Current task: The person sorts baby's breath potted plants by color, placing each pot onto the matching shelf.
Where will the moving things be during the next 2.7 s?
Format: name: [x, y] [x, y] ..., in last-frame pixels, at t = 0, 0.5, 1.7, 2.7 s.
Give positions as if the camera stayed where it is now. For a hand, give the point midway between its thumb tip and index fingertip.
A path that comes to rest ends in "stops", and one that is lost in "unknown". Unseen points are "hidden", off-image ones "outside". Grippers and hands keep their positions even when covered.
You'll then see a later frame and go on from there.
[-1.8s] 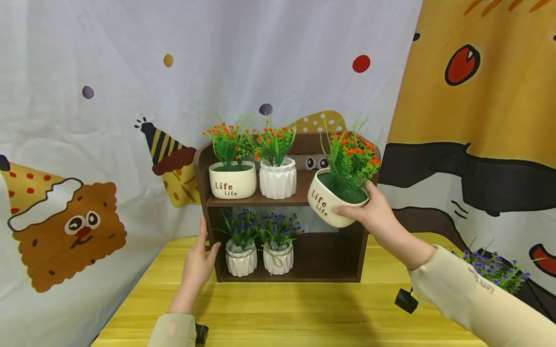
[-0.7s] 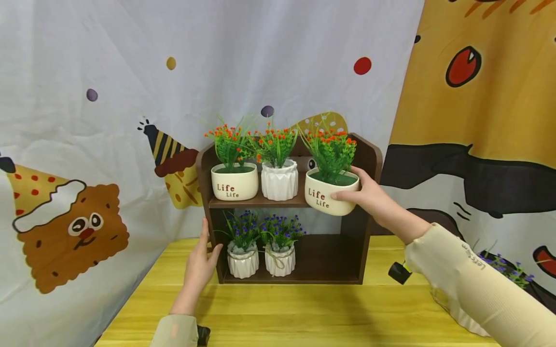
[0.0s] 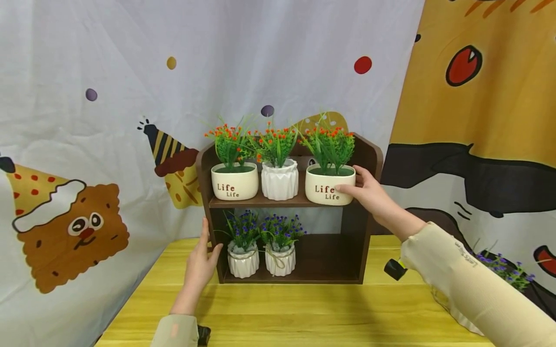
right hand: [349, 175] [347, 170] [359, 185] [517, 212]

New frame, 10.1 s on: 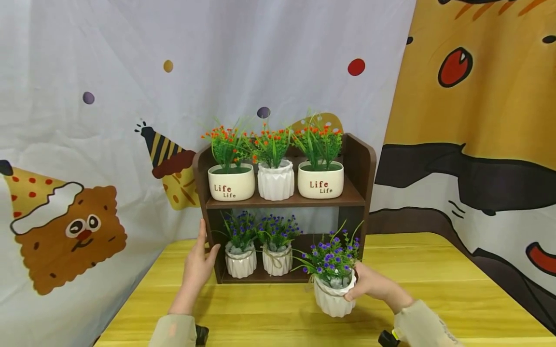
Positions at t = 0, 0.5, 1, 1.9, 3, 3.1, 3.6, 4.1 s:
white ribbed pot with purple flowers: [334, 287] [327, 280] [324, 266] [321, 254] stops
right hand: [337, 285] [328, 274] [327, 260] [324, 245] [320, 245] [320, 244] [322, 245] [331, 248]

